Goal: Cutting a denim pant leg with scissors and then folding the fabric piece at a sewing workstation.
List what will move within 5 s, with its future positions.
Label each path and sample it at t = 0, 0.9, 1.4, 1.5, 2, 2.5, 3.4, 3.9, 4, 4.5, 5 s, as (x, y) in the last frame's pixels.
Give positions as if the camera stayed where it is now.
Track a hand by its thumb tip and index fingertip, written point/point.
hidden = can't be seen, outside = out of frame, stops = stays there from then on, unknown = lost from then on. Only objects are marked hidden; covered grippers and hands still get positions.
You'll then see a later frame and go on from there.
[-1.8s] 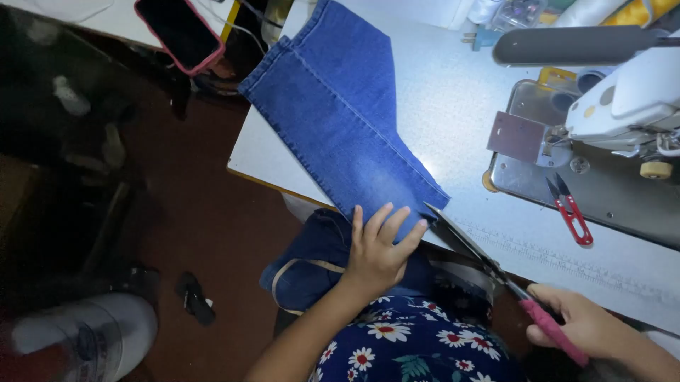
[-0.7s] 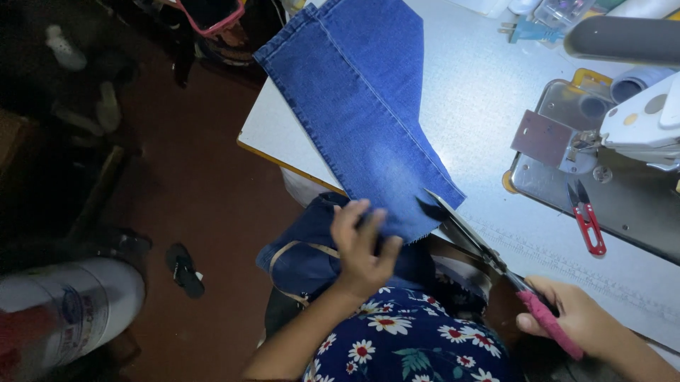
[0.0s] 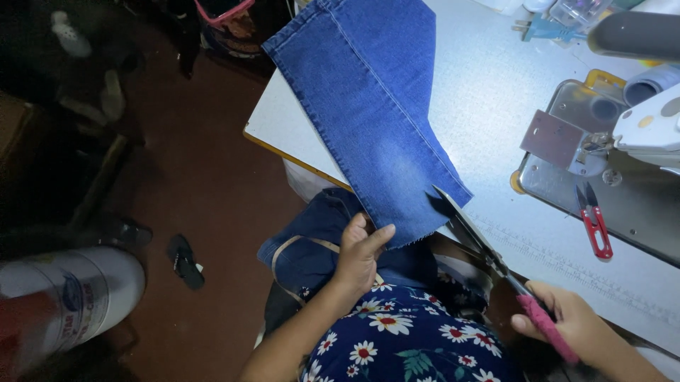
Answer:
large scissors with pink-wrapped handle: (507, 274) (493, 265) (500, 275) (499, 273) (493, 265) (494, 265) (476, 239) (475, 237) (471, 229) (458, 214) (537, 241)
left hand: (392, 228)/(384, 209) (413, 235)/(404, 235) (409, 235)/(376, 238) (408, 235)/(385, 239) (408, 235)/(369, 236) (409, 236)/(369, 235) (408, 243)/(394, 226) (405, 242)/(389, 223) (406, 241)/(392, 216) (407, 241)/(397, 224) (372, 239)/(354, 239)
right hand: (508, 315)/(511, 312) (498, 300)/(508, 304) (511, 314)/(499, 313) (509, 315)/(503, 312) (495, 303)/(501, 307) (494, 304)/(496, 306) (479, 276)/(496, 281) (476, 273)/(492, 277) (476, 266)/(490, 269) (458, 250)/(483, 253) (533, 294)/(559, 296)

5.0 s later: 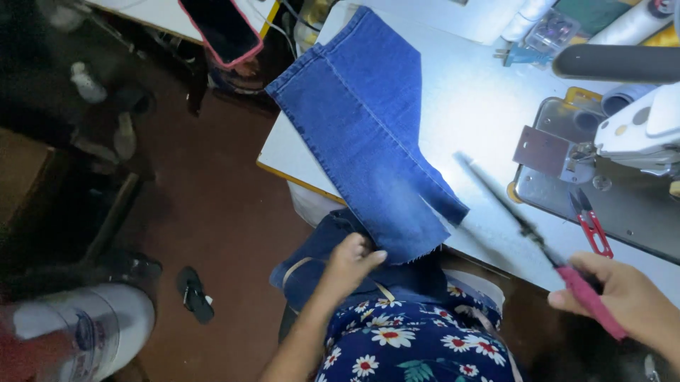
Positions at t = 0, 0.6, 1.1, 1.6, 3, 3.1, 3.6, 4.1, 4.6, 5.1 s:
large scissors with pink-wrapped handle: (542, 245) (524, 158) (519, 136) (526, 142) stops
blue denim pant leg piece: (363, 136) (368, 138) (311, 213) (392, 234) (393, 235) (394, 235) (393, 235) (396, 234) stops
left hand: (384, 253)/(366, 254) (405, 197)/(400, 199) (305, 243)/(308, 232) (362, 225)/(352, 246) (364, 230)/(381, 195) (363, 230)/(381, 195) (364, 229)/(380, 194) (365, 227)/(381, 191) (366, 226)/(383, 190) (379, 227)/(384, 190)
right hand: (544, 297)/(569, 297) (512, 194)/(554, 199) (501, 191)/(516, 185) (403, 267)/(403, 278) (429, 261)/(407, 242) (428, 262)/(407, 240) (430, 265)/(418, 229) (423, 265)/(426, 222) (425, 263)/(429, 218) (425, 261)/(429, 216)

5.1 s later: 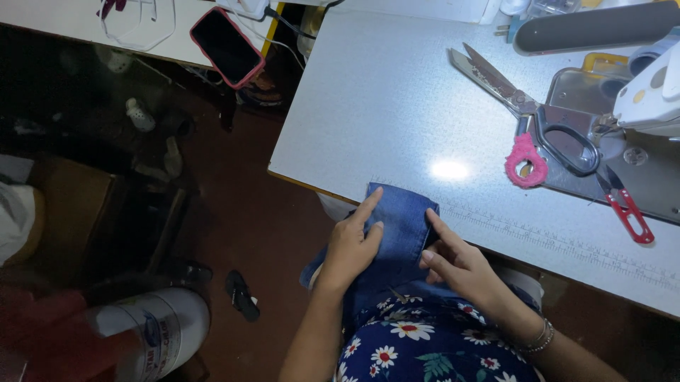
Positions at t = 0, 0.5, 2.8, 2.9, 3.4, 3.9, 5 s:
right hand: (426, 255)/(431, 209) (423, 256)/(430, 208) (641, 313)/(641, 278) (606, 295)/(606, 260) (427, 227)/(426, 193) (429, 213)/(429, 188) (430, 214)/(423, 210)

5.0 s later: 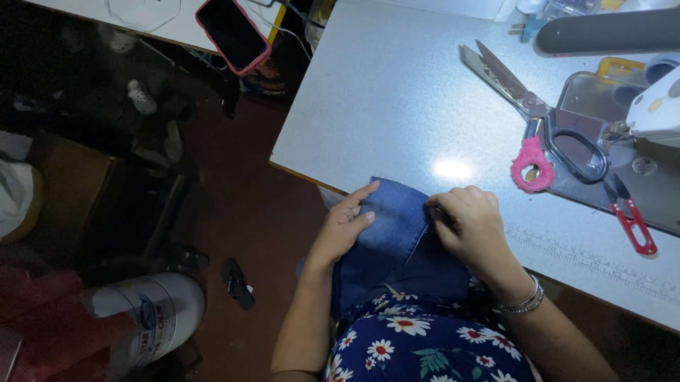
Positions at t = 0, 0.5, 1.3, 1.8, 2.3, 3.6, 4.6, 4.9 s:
blue denim pant leg piece: (395, 223) (395, 225) (392, 245) (371, 313) (315, 339) (303, 312) (322, 289) (333, 274)
dark blue denim jeans: (422, 274) (422, 274) (422, 274) (422, 274) (422, 274) (449, 344) outside (488, 370)
left hand: (371, 212)/(374, 183) (370, 213)/(373, 184) (362, 238)/(363, 238) (351, 294)/(348, 299) (294, 321)/(295, 327) (288, 289)/(287, 287) (301, 274)/(302, 268) (312, 260)/(323, 245)
right hand: (435, 210)/(428, 207) (436, 212)/(429, 208) (427, 244)/(419, 242) (393, 310)/(376, 271) (401, 288)/(405, 260) (545, 351)/(537, 321) (390, 307)/(391, 291) (543, 336)/(550, 304)

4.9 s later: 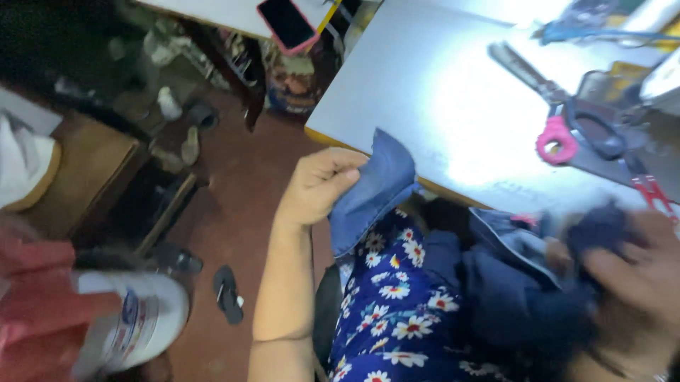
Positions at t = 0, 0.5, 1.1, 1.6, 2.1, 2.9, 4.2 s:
blue denim pant leg piece: (374, 191) (418, 156) (429, 169) (440, 167) (445, 165) (465, 161) (462, 143)
dark blue denim jeans: (526, 286) (489, 248) (480, 238) (478, 233) (478, 231) (477, 236) (488, 219)
left hand: (356, 172)/(367, 164) (413, 117)/(421, 110) (433, 137)/(442, 138) (455, 140)/(456, 147) (459, 142)/(450, 148) (462, 156)/(447, 169) (479, 115)/(465, 117)
right hand: (580, 254)/(584, 228) (495, 146)/(516, 146) (457, 149)/(477, 148) (475, 156)/(480, 159) (483, 149)/(474, 157) (479, 171)/(482, 162) (491, 128)/(497, 116)

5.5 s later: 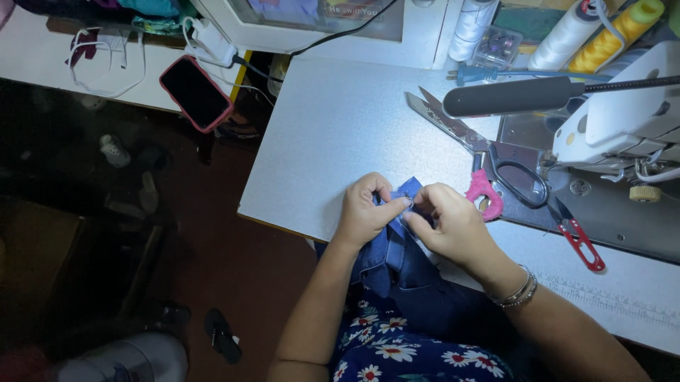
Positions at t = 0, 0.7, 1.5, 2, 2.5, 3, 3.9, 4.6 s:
blue denim pant leg piece: (391, 223) (390, 227) (387, 232) (387, 233) (387, 233) (387, 234) (393, 226) (390, 238)
left hand: (406, 201)/(388, 201) (410, 204)/(398, 177) (412, 207)/(407, 190) (407, 205)/(398, 183) (408, 204)/(399, 183) (409, 205)/(398, 187) (385, 225)/(376, 223) (397, 230)/(380, 239)
right hand: (409, 216)/(417, 204) (423, 202)/(426, 212) (417, 208)/(422, 217) (414, 204)/(422, 212) (416, 199)/(423, 213) (418, 201)/(424, 213) (420, 203)/(423, 206) (420, 210)/(420, 210)

